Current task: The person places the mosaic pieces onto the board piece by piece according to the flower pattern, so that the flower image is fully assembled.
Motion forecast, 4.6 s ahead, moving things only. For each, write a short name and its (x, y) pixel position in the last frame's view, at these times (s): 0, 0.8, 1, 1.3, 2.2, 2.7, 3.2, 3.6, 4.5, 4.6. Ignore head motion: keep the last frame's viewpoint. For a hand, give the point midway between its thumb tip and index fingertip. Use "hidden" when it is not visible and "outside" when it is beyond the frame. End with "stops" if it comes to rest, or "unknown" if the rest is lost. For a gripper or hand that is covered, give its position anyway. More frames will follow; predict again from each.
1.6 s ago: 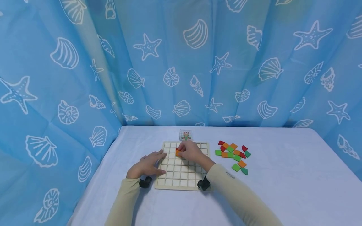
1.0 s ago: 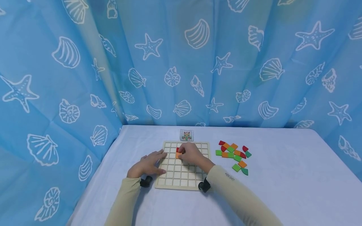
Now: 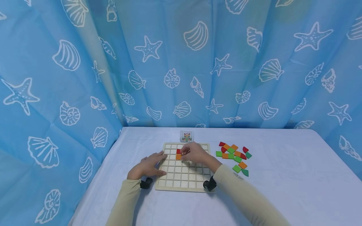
right hand: (184, 154) (195, 150) (199, 150) (204, 148) (220, 146) (221, 151) (222, 154) stops

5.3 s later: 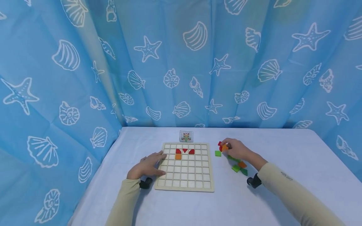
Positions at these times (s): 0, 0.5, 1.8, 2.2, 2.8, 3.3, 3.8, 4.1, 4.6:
orange square mosaic tile: (225, 148) (228, 142) (215, 140) (205, 142) (195, 146) (186, 151) (185, 154) stops
right hand: (223, 148) (226, 141) (215, 138) (206, 140) (196, 144) (189, 149) (188, 152) stops

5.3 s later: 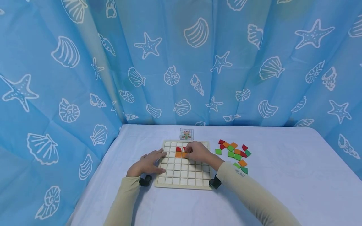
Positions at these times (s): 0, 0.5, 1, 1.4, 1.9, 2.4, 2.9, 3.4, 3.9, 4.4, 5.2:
right hand: (187, 153) (186, 154) (189, 152) (192, 149) (203, 146) (219, 144) (231, 149) (238, 156) (239, 161) (240, 160) (244, 160)

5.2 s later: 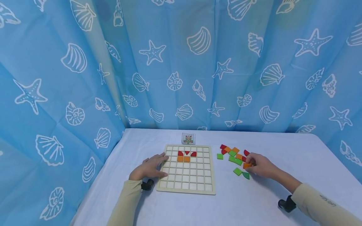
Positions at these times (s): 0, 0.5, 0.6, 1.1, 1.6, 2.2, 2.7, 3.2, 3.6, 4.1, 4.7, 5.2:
orange square mosaic tile: (247, 165) (249, 160) (249, 158) (246, 150) (241, 144) (228, 146) (218, 145) (210, 148) (204, 152) (199, 153) (195, 156) (193, 159)
right hand: (246, 164) (245, 159) (245, 158) (243, 148) (238, 144) (227, 144) (218, 144) (210, 146) (205, 149) (200, 150) (196, 153) (195, 156)

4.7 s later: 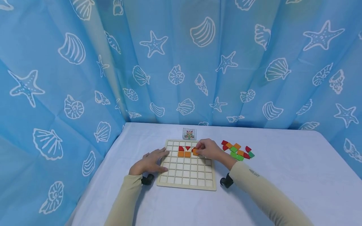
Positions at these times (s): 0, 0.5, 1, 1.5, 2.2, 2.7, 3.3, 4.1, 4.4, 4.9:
right hand: (197, 149) (196, 152) (196, 153) (196, 153) (196, 152) (196, 150) (196, 150) (196, 150) (199, 149) (217, 143)

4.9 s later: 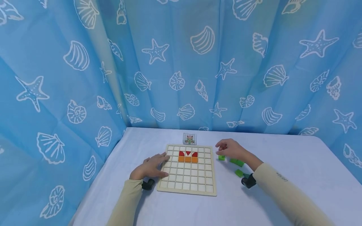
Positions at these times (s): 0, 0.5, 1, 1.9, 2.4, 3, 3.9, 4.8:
orange square mosaic tile: (240, 158) (240, 158) (240, 158) (242, 156) (244, 151) (244, 149) (247, 148) (238, 138)
right hand: (217, 148) (232, 148) (237, 153) (240, 151) (242, 151) (242, 149) (244, 146) (237, 137)

